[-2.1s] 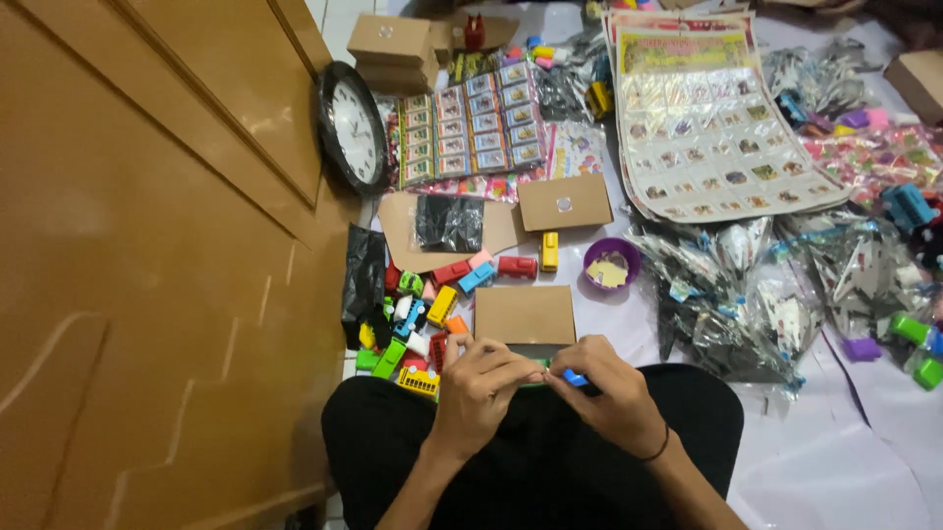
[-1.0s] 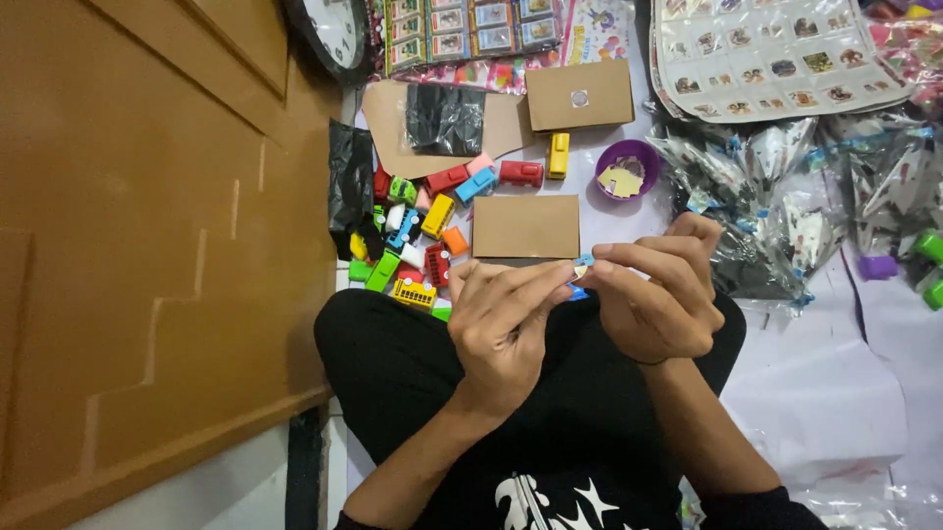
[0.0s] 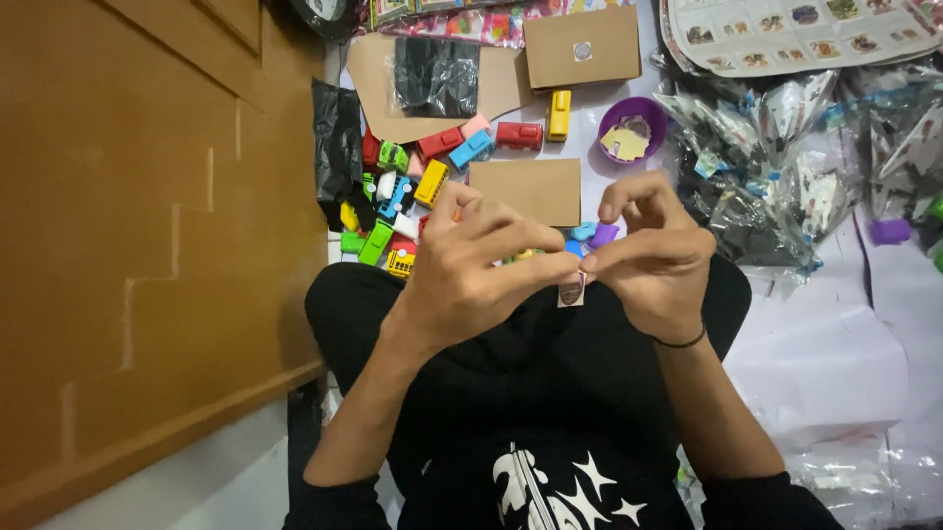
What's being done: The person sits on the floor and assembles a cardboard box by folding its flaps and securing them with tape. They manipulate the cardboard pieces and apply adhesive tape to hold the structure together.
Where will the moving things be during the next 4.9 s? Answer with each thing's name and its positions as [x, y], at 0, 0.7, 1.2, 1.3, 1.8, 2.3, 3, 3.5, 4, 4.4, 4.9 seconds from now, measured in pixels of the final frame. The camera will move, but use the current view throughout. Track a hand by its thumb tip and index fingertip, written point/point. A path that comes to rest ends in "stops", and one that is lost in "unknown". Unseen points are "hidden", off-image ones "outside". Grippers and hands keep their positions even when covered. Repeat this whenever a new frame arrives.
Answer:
small brown cardboard box: [528, 191] [528, 191] [528, 191] [528, 191] [528, 191] [528, 191] [528, 191] [528, 191] [518, 194] [596, 63] [612, 25]
small round sticker: [572, 290] [524, 202] [532, 213] [532, 212] [530, 189] [524, 188] [524, 187] [524, 188] [513, 188] [587, 50] [611, 15]
sticker backing paper scrap: [572, 294] [630, 120] hidden hidden hidden hidden hidden hidden hidden hidden hidden
left hand: [580, 263]/[579, 263] [500, 201]/[514, 194] [509, 201]/[537, 191] [514, 199]/[538, 191] [525, 189]/[517, 188] [522, 193]/[517, 189] [521, 196]/[526, 190] [526, 206]/[518, 193] [411, 139]/[411, 139] [401, 129]/[363, 129] [395, 131]/[371, 131]
right hand: [573, 258]/[582, 262] [648, 124]/[634, 118] [547, 201]/[546, 185] [525, 211]/[525, 201] [530, 187]/[538, 188] [527, 190]/[538, 187] [529, 189]/[540, 190] [540, 192]/[557, 187] [532, 196]/[556, 186] [619, 56]/[610, 48] [632, 24]/[648, 18]

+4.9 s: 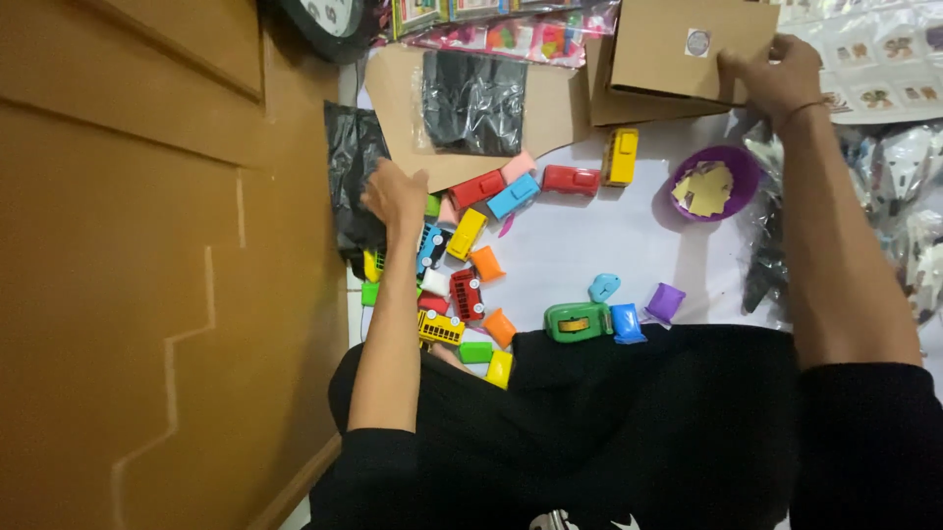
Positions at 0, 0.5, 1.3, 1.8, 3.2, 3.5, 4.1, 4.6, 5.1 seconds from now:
small brown cardboard box: [693, 49] [695, 76] [695, 76] [695, 76] [695, 76] hidden hidden hidden hidden
flat die-cut cardboard box blank: [469, 118] [450, 125] outside [564, 279] [597, 362] [587, 416] [586, 365] [593, 401] [592, 418]
left hand: [423, 172]/[394, 171] [376, 178]/[355, 168] outside [385, 431]/[292, 357] [479, 407]/[476, 368] [483, 435]/[502, 382] [461, 392]/[458, 349] [502, 391]/[500, 354] [519, 386]/[509, 362]
right hand: [722, 54]/[741, 43] [751, 259]/[760, 238] [718, 433]/[713, 396] [735, 386]/[692, 362] [711, 437]/[728, 400] [791, 424]/[813, 364] [690, 363]/[680, 315] [673, 353]/[671, 318] [671, 360]/[671, 331]

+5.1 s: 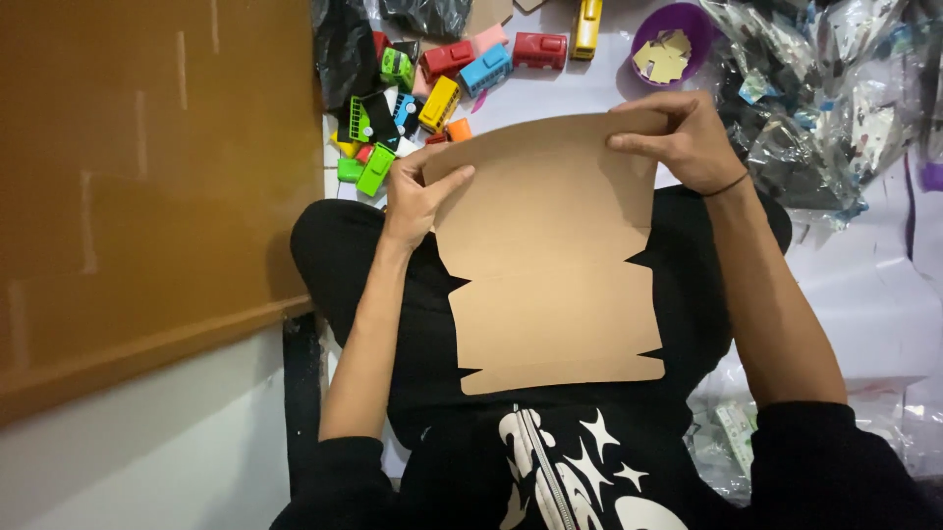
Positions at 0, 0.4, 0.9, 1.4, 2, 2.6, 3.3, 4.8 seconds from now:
flat die-cut cardboard box blank: [550, 253] [549, 271] [549, 256] [548, 259] [549, 263] [544, 269] [549, 285] [553, 288]
left hand: [472, 170]/[464, 152] [474, 185]/[475, 174] [470, 163]/[470, 154] [464, 168]/[482, 153] [515, 174]/[492, 156] [491, 163]/[494, 160] [493, 195]/[511, 188] [500, 177]/[496, 187]
right hand: [611, 142]/[612, 116] [611, 167]/[606, 168] [617, 159]/[636, 111] [662, 159]/[636, 156] [600, 169]/[609, 136] [624, 182]/[619, 148] [627, 191]/[600, 194] [624, 187]/[605, 188]

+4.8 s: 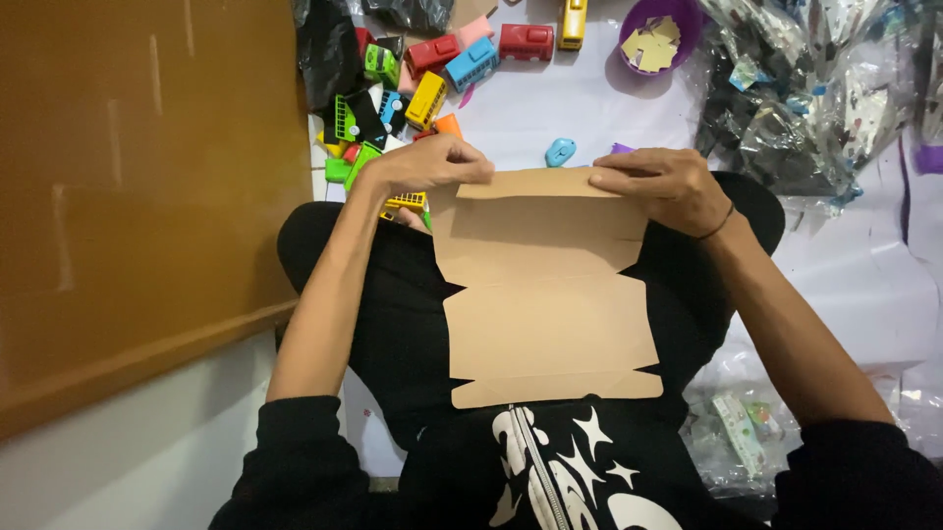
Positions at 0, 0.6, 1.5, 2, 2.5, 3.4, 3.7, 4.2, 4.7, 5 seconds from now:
left hand: [488, 173]/[485, 183] [472, 161]/[482, 143] [468, 199]/[488, 201] [490, 222]/[482, 207] [513, 219]/[512, 210] [498, 219]/[490, 212] [495, 221]/[487, 212] [478, 216]/[471, 210] [523, 198]/[538, 178] [529, 174]/[528, 170]
right hand: [614, 180]/[594, 182] [617, 171]/[603, 165] [612, 202]/[591, 203] [585, 210]/[581, 175] [592, 202]/[592, 191] [571, 208]/[573, 210] [575, 208]/[574, 205] [580, 204]/[576, 193] [612, 184]/[620, 100] [619, 186]/[625, 165]

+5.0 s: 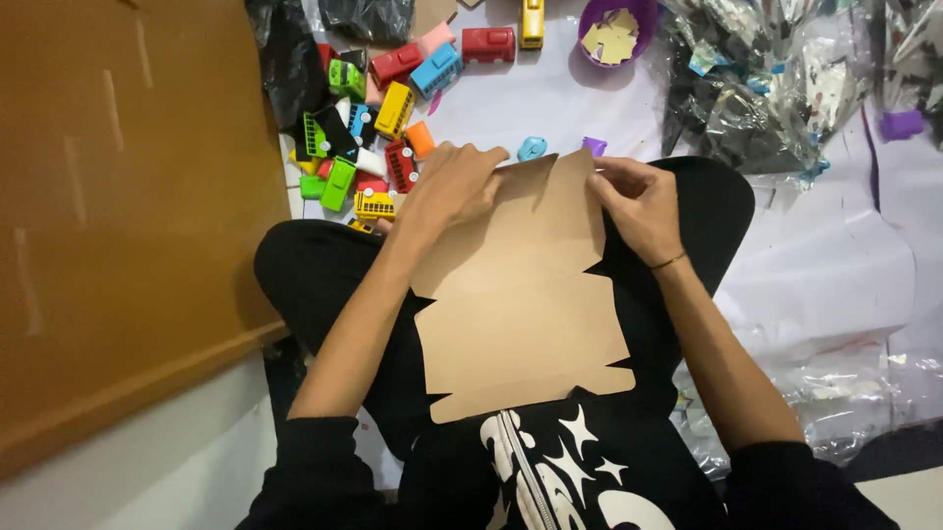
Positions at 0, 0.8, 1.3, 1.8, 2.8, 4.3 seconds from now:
flat die-cut cardboard box blank: [516, 287] [515, 294] [512, 294] [512, 294] [510, 294] [496, 236]
left hand: [499, 176]/[497, 172] [550, 200]/[528, 196] [545, 192]/[553, 203] [533, 185]/[539, 186] [543, 196]/[542, 197] [536, 126]/[535, 123]
right hand: [588, 181]/[592, 160] [567, 178]/[569, 171] [566, 176]/[560, 181] [557, 181]/[558, 187] [547, 194]/[552, 191] [541, 120]/[549, 121]

